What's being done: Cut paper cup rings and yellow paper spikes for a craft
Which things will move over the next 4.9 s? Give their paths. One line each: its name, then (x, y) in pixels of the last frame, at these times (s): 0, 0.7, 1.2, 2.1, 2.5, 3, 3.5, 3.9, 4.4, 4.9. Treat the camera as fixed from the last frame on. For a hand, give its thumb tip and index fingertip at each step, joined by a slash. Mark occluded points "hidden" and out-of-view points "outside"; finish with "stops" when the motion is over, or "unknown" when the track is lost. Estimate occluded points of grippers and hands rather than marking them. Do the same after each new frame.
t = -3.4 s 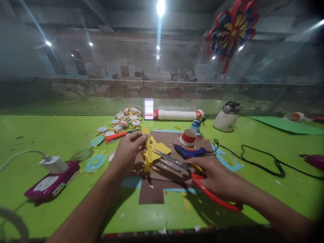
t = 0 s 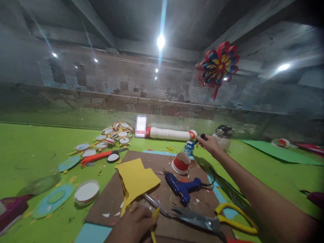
pointed yellow paper cutout: (153, 228) outside outside outside stops
blue and black marker: (198, 140) (209, 184) (208, 192) (191, 191) (187, 203) (180, 208) (182, 205) (183, 204) (179, 207) (178, 208)
left hand: (148, 228)/(158, 226) (154, 229)/(155, 239) (147, 241)/(158, 232) outside/(160, 226) outside/(158, 230) outside/(156, 234) outside/(155, 236) outside/(153, 236) outside/(155, 234) outside/(155, 232)
right hand: (197, 137)/(197, 136) (220, 178)/(210, 177) (217, 184)/(208, 185) (194, 183)/(188, 184) (184, 196)/(184, 199) (178, 206)/(176, 206) (179, 201)/(178, 203) (181, 200)/(181, 202) (176, 205)/(176, 205) (176, 208)/(176, 206)

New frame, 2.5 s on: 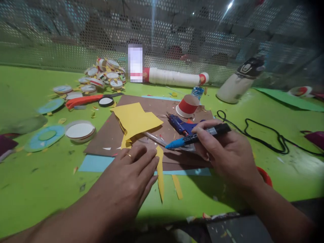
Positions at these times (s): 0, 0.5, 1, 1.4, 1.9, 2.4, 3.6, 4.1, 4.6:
blue and black marker: (198, 137) (190, 141) (191, 139) (193, 138) (188, 141) (186, 142) (186, 144) (199, 141) (186, 144)
right hand: (197, 130)/(196, 134) (188, 139)/(184, 140) (190, 136)/(186, 138) (191, 135)/(190, 137) (184, 140)/(184, 140) (184, 142)/(183, 140) (183, 146)/(182, 144) (196, 135)/(194, 139) (182, 146)/(181, 142)

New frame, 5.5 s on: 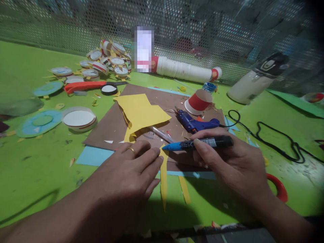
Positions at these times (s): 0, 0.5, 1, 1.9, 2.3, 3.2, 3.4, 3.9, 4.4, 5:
blue and black marker: (198, 144) (197, 144) (223, 138) (200, 145) (198, 144) (198, 145) (210, 142) (217, 141) (215, 144) (218, 143)
left hand: (159, 172)/(162, 160) (158, 174)/(160, 162) (159, 173)/(162, 160) (160, 174)/(165, 159) (160, 173)/(164, 159) (159, 174)/(163, 160) (160, 174)/(164, 159) (161, 175)/(165, 164) (161, 167)/(164, 160) (159, 177)/(158, 179)
right hand: (194, 145)/(194, 141) (193, 143)/(193, 142) (220, 133)/(215, 136) (199, 144)/(196, 142) (196, 145)/(193, 142) (194, 146)/(192, 144) (208, 137)/(204, 139) (217, 135)/(213, 139) (224, 134)/(213, 140) (232, 131)/(217, 138)

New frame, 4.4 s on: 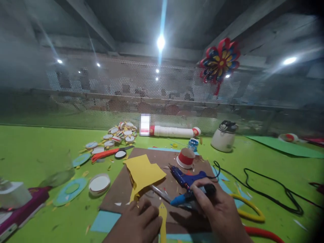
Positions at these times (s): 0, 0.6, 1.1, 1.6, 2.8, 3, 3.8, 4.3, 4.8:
blue and black marker: (192, 196) (194, 194) (192, 194) (197, 205) (193, 197) (197, 196) (195, 193) (190, 195) (187, 197)
left hand: (161, 229)/(163, 221) (159, 238)/(158, 242) (158, 242)/(168, 241) (150, 231)/(165, 223) (155, 227)/(171, 229) (152, 227)/(169, 228) (151, 228)/(168, 224) stops
right hand: (193, 187)/(192, 193) (196, 184)/(195, 190) (193, 182)/(193, 188) (197, 193)/(197, 200) (192, 190)/(194, 191) (195, 186)/(196, 190) (191, 185)/(194, 188) (185, 192)/(189, 192) (184, 196)/(185, 196)

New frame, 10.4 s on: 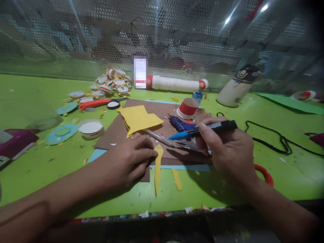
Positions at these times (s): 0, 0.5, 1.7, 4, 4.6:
pointed yellow paper cutout: (158, 167) (158, 167) (159, 145) (152, 132) (144, 138)
blue and black marker: (202, 131) (219, 131) (243, 112) hidden (222, 74)
left hand: (149, 158)/(160, 159) (157, 158)/(151, 153) (163, 135)/(152, 138) (155, 123)/(154, 123) (153, 126)/(150, 115)
right hand: (198, 126)/(199, 130) (201, 123)/(199, 126) (209, 119)/(204, 116) unknown

